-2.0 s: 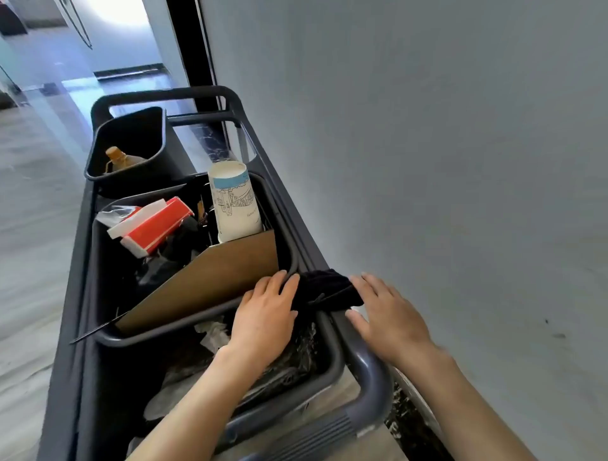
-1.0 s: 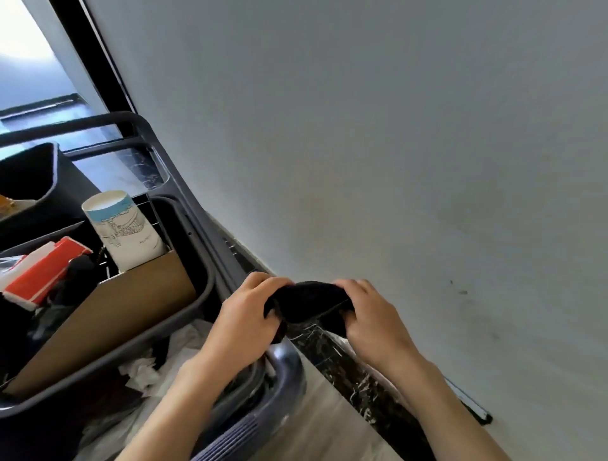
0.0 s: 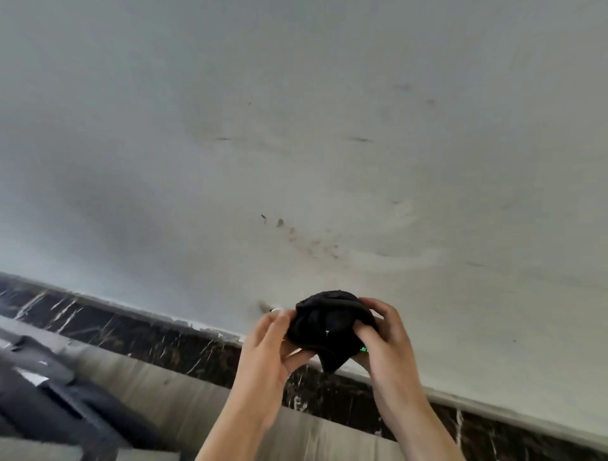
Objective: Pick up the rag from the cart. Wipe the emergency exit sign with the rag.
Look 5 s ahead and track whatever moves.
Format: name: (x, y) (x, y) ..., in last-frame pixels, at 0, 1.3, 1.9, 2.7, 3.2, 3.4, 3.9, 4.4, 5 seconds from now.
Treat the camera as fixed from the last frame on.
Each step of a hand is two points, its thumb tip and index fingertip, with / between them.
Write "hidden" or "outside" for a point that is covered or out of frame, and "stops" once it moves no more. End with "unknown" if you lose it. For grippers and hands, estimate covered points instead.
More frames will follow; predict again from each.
black rag: (331, 325) (349, 352) (338, 345) (298, 317) (320, 324) (328, 327) (343, 331) (358, 335) (363, 336)
left hand: (291, 315)/(301, 317) (332, 307)/(336, 285) (343, 277)/(360, 263) stops
right hand: (355, 319)/(355, 303) (346, 365)/(351, 341) (324, 352)/(340, 334) (278, 338)/(286, 314) (300, 344)/(306, 321) (309, 346)/(314, 322) (327, 352)/(330, 326) (342, 353)/(346, 330) (348, 353)/(353, 335)

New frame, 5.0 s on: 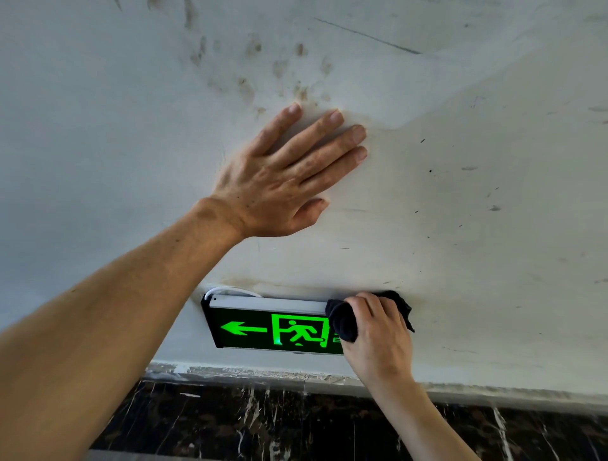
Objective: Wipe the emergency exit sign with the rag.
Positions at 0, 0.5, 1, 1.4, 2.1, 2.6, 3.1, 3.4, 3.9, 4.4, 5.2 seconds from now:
black rag: (367, 309) (354, 382) (424, 324) (411, 326) (396, 353) (392, 365) (368, 403) (359, 377) (319, 376) (283, 374) (218, 379)
left hand: (320, 182)/(357, 130) (321, 181)/(358, 130) (325, 186)/(356, 130) stops
right hand: (347, 342)/(350, 309) (355, 399)/(351, 369) (405, 321)/(433, 305) (405, 330)/(411, 311) (395, 355)/(396, 342) (391, 364)/(391, 350) (374, 387)/(378, 380) (367, 365)/(363, 360) (320, 364)/(325, 356) (281, 366)/(292, 353) (216, 390)/(222, 364)

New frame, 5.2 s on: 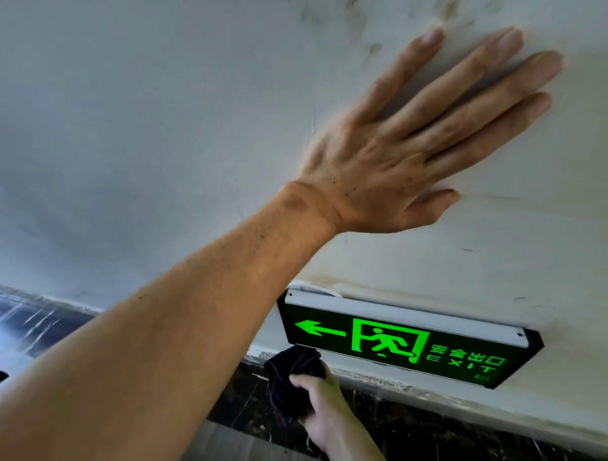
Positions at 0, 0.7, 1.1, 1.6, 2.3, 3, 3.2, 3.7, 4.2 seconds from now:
black rag: (291, 377) (492, 415) (506, 382) (435, 362) (318, 334) (296, 340) (299, 342) (341, 354) (394, 368)
left hand: (446, 167)/(503, 76) (445, 158)/(516, 62) (449, 158)/(520, 61) (407, 171)/(481, 75) (342, 199)/(382, 107) (339, 193)/(376, 107) (339, 192)/(375, 105) (340, 188)/(376, 104) (350, 197)/(375, 108)
right hand: (289, 389)/(295, 361) (521, 413)/(530, 400) (490, 369)/(540, 368) (421, 357)/(452, 347) (314, 342)/(320, 317) (289, 357)/(288, 336) (296, 359)/(293, 338) (347, 372)/(342, 349) (397, 382)/(395, 359)

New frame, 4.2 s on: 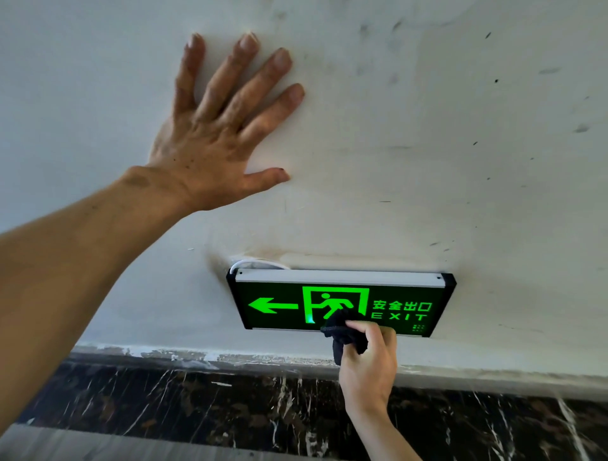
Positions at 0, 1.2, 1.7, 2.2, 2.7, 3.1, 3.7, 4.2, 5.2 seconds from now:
black rag: (344, 332) (400, 336) (406, 323) (294, 328) (282, 323) (329, 315) (272, 336) (179, 312) (236, 330)
left hand: (285, 164)/(293, 72) (290, 168)/(293, 69) (290, 171)/(295, 70) (293, 171)/(297, 73) (284, 172)/(296, 89) (289, 286)/(318, 266) (259, 328)/(268, 302) (180, 312)/(155, 300) (232, 339)/(229, 311)
right hand: (348, 345)/(344, 322) (415, 328)/(434, 318) (395, 312)/(435, 303) (292, 324)/(299, 306) (283, 325)/(295, 290) (325, 320)/(333, 277) (309, 237)/(305, 186) (305, 190)/(293, 143) (305, 191)/(293, 142)

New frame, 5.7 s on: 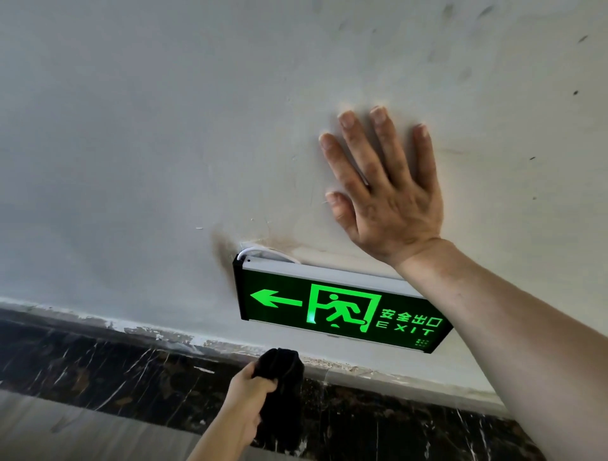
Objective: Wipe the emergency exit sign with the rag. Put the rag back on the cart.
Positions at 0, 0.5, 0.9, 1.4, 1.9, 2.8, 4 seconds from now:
black rag: (280, 392) (308, 355) (340, 392) (396, 382) hidden hidden hidden
left hand: (272, 390)/(276, 367) (306, 360)/(311, 321) (349, 413)/(345, 362) (396, 454)/(383, 376) unknown
right hand: (335, 184)/(334, 128) (344, 272)/(341, 211) (382, 348)/(372, 307) (424, 355)/(423, 326) unknown

